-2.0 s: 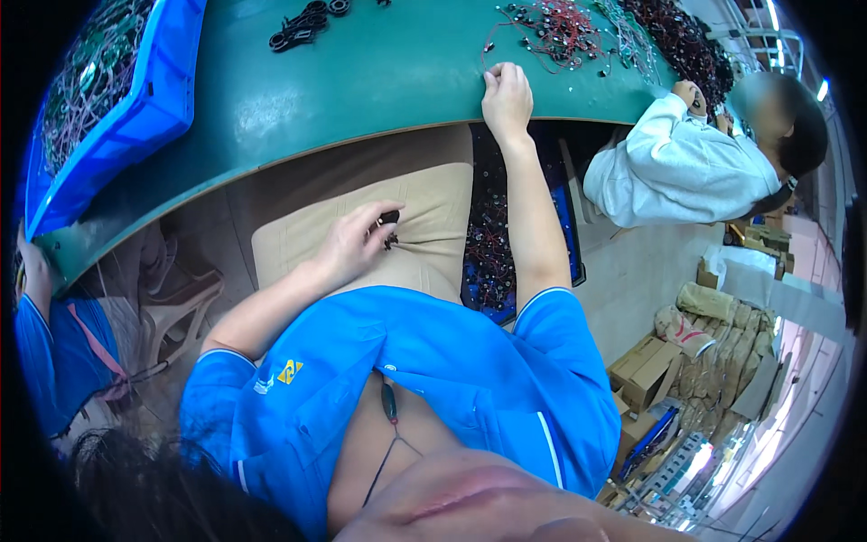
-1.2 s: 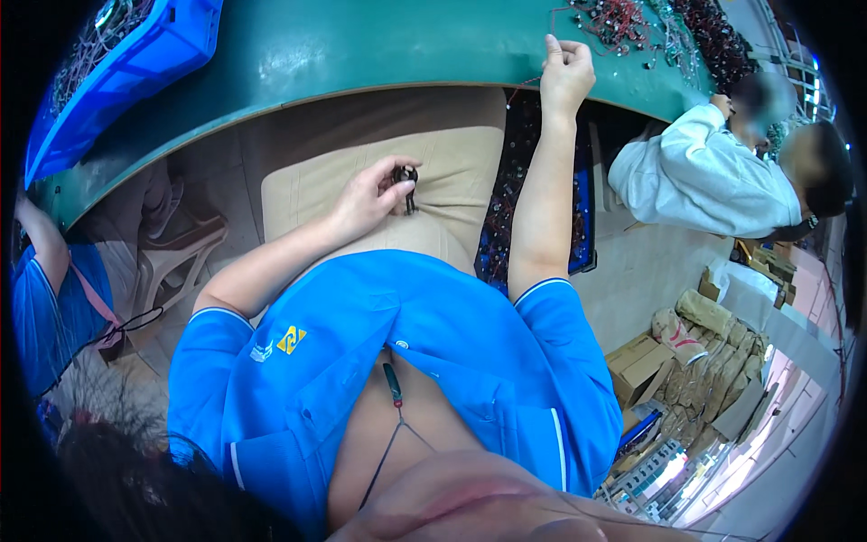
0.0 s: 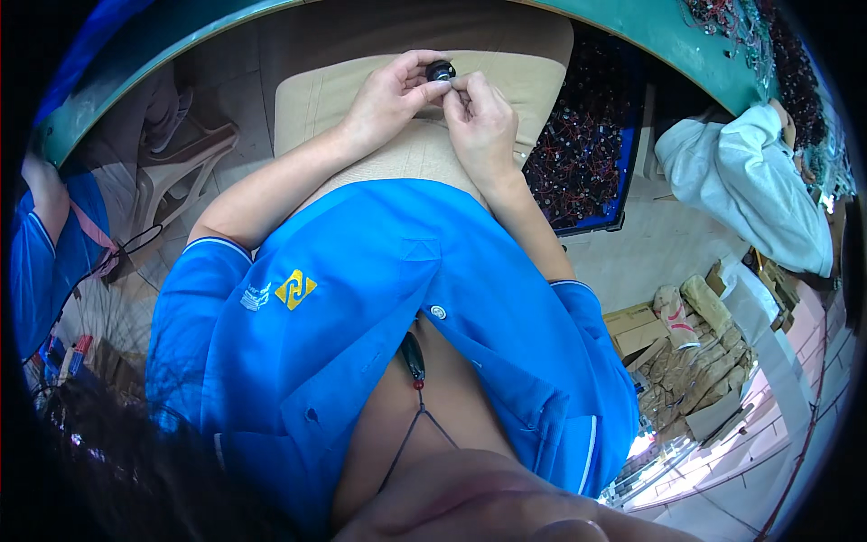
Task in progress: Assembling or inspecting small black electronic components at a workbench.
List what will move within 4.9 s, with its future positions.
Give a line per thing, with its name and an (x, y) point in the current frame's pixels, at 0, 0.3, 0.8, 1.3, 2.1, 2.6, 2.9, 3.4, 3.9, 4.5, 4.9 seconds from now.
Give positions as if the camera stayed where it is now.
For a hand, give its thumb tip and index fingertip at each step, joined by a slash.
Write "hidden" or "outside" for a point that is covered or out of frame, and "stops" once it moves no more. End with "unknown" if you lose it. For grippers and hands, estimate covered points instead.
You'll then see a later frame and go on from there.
right hand: (450, 96)/(455, 94) (451, 97)/(454, 98) (455, 103)/(455, 99) (455, 106)/(458, 105) (452, 105)/(455, 104) (447, 104)/(455, 96) (445, 101)/(458, 90) (456, 101)/(466, 95) (626, 134)/(629, 135) outside outside

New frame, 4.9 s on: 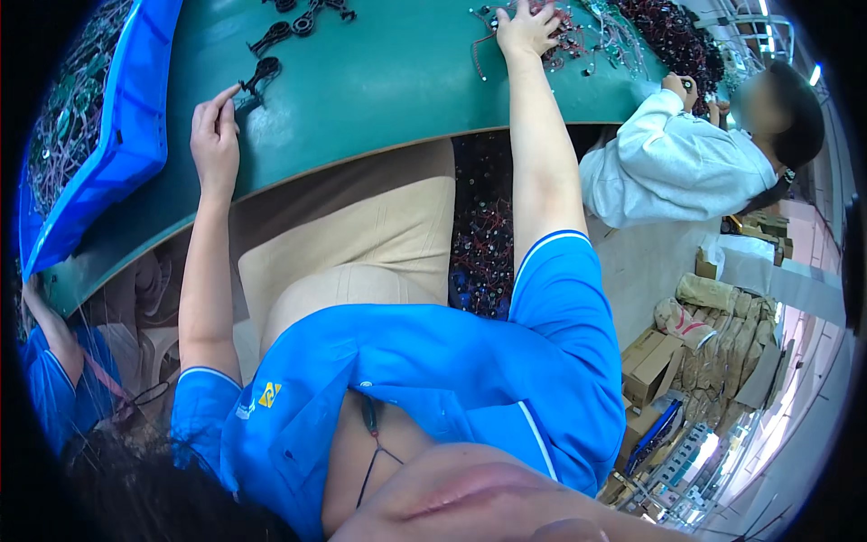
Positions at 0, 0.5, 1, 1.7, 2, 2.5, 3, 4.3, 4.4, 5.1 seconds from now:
black plastic ring housing: (261, 75) (261, 75) (261, 75) (261, 75) (261, 75) (216, 103) (192, 96) (340, 219) (340, 220) (337, 228)
small round component with red wire: hidden hidden hidden outside outside outside (326, 98) (345, 224) (344, 224) (341, 230)
pile of red-wired components: (546, 30) (504, 32) (480, 42) stops
left hand: (232, 101)/(238, 88) (229, 104)/(236, 90) (228, 105)/(234, 91) (231, 103)/(237, 91) (232, 101)/(240, 89) (214, 105)/(205, 95) (196, 94)/(189, 79) (334, 229)/(338, 213) (335, 230)/(339, 214) (338, 238)/(338, 220)
right hand: (511, 9)/(528, 2) (436, 47)/(443, 30) outside outside outside outside (333, 103)/(321, 93) (349, 234)/(344, 237) (350, 235)/(345, 238) (350, 240)/(353, 249)

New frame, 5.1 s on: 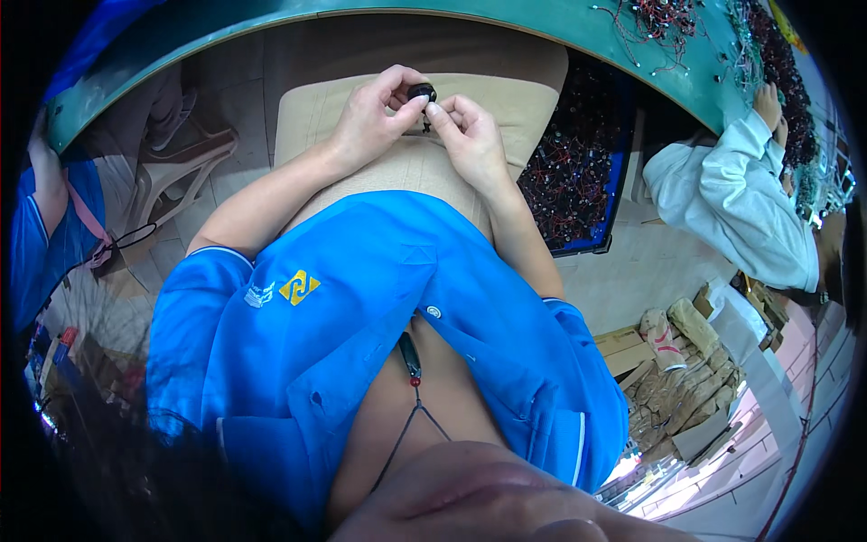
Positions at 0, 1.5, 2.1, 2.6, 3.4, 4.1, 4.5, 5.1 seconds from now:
black plastic ring housing: hidden outside (385, 111) (425, 110) (429, 94) (434, 98) (431, 104) (600, 169)
small round component with red wire: hidden (686, 88) (706, 85) (631, 45) (436, 99) (442, 103) (439, 109) hidden
left hand: (418, 106)/(426, 87) (387, 7)/outside (404, 110)/(418, 101) (428, 102)/(449, 90) (429, 100)/(442, 79) (435, 111)/(446, 90) (434, 115)/(443, 97) outside
right hand: (433, 113)/(431, 124) (697, 90)/(700, 88) (705, 83)/(714, 90) (630, 51)/(629, 61) (447, 113)/(447, 113) (449, 120)/(450, 116) (448, 121)/(457, 118) (585, 168)/(592, 165)

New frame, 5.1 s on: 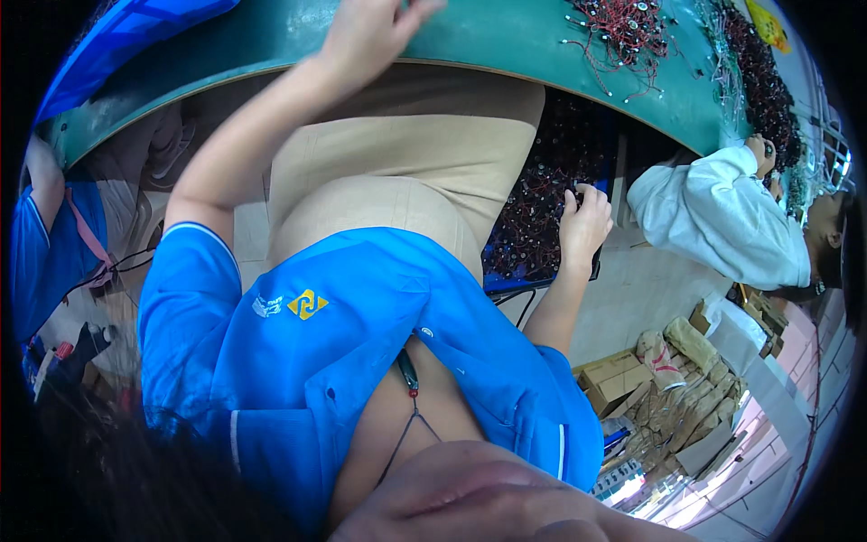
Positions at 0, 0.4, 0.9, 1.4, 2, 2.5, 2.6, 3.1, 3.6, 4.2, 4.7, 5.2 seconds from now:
black plastic ring housing: hidden hidden hidden (405, 152) (403, 132) (405, 135) (406, 135) (400, 138) (457, 143) hidden hidden hidden
small round component with red wire: hidden hidden hidden hidden (408, 136) (410, 138) (410, 138) (406, 142) (460, 142) hidden hidden hidden
small round component with red wire: hidden hidden hidden hidden hidden hidden hidden hidden hidden hidden (570, 20) (515, 39)
left hand: (422, 17)/(423, 1) outside outside (398, 146)/(413, 133) (395, 130)/(407, 115) (405, 145)/(412, 127) (405, 146)/(412, 127) (401, 146)/(405, 136) (415, 155)/(420, 137) (423, 143)/(435, 126) (421, 121)/(433, 111) outside
right hand: (567, 194)/(573, 190) (555, 144)/(560, 139) (571, 11)/(575, 4) (531, 17)/(532, 14) (413, 148)/(418, 143) (416, 153)/(423, 151) (416, 153)/(424, 152) (412, 157)/(418, 156) (470, 157)/(475, 155) (601, 61)/(604, 56) (578, 15)/(580, 10) (521, 48)/(528, 45)

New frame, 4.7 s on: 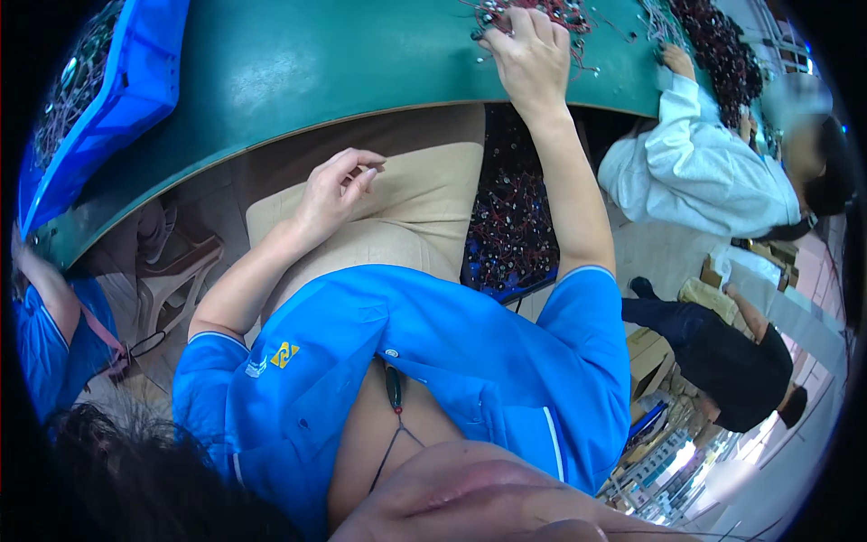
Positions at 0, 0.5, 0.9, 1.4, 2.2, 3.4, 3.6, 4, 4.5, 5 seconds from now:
black plastic ring housing: hidden hidden hidden (336, 97) (381, 208) (372, 190) (364, 198) (354, 182) (363, 181) (363, 190)
small round component with red wire: (478, 37) (430, 74) (479, 29) (408, 12) (444, 22) outside outside (359, 152) (368, 183) (369, 191)
left hand: (369, 173)/(377, 161) outside outside (326, 93)/(339, 76) (371, 203)/(382, 191) (360, 181)/(371, 173) (356, 187)/(367, 178) (344, 172)/(354, 160) (358, 189)/(366, 169) (361, 200)/(366, 177)
right hand: (484, 29)/(485, 23) (438, 81)/(443, 76) (478, 44)/(482, 35) (418, 18)/(425, 12) (440, 41)/(438, 38) outside outside (368, 164)/(372, 162) (373, 197)/(373, 198) (373, 204)/(380, 208)

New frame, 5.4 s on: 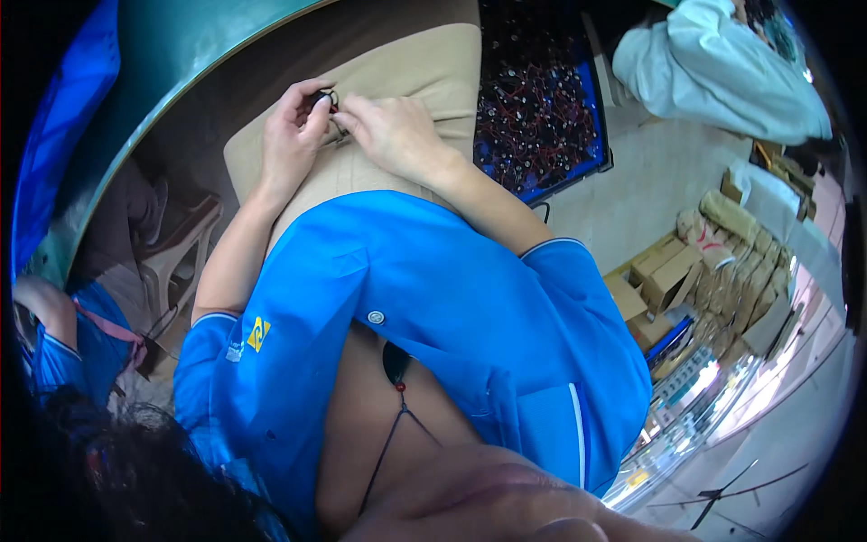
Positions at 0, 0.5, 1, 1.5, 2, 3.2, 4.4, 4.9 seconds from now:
black plastic ring housing: (325, 100) (345, 96) (367, 108) (356, 103) (358, 106) (358, 98) hidden hidden
small round component with red wire: (332, 104) (349, 100) (370, 113) (361, 110) (364, 110) (364, 101) hidden hidden
black plastic ring housing: hidden hidden hidden hidden hidden hidden outside (309, 115)
left hand: (327, 104)/(330, 84) (342, 104)/(353, 80) (352, 107)/(369, 93) (349, 108)/(359, 87) (358, 117)/(365, 91) (359, 104)/(361, 77) outside (317, 120)/(319, 100)
right hand: (341, 115)/(358, 118) (358, 113)/(372, 116) (377, 126)/(380, 134) (373, 126)/(376, 135) (371, 127)/(373, 134) (376, 113)/(380, 117) outside unknown

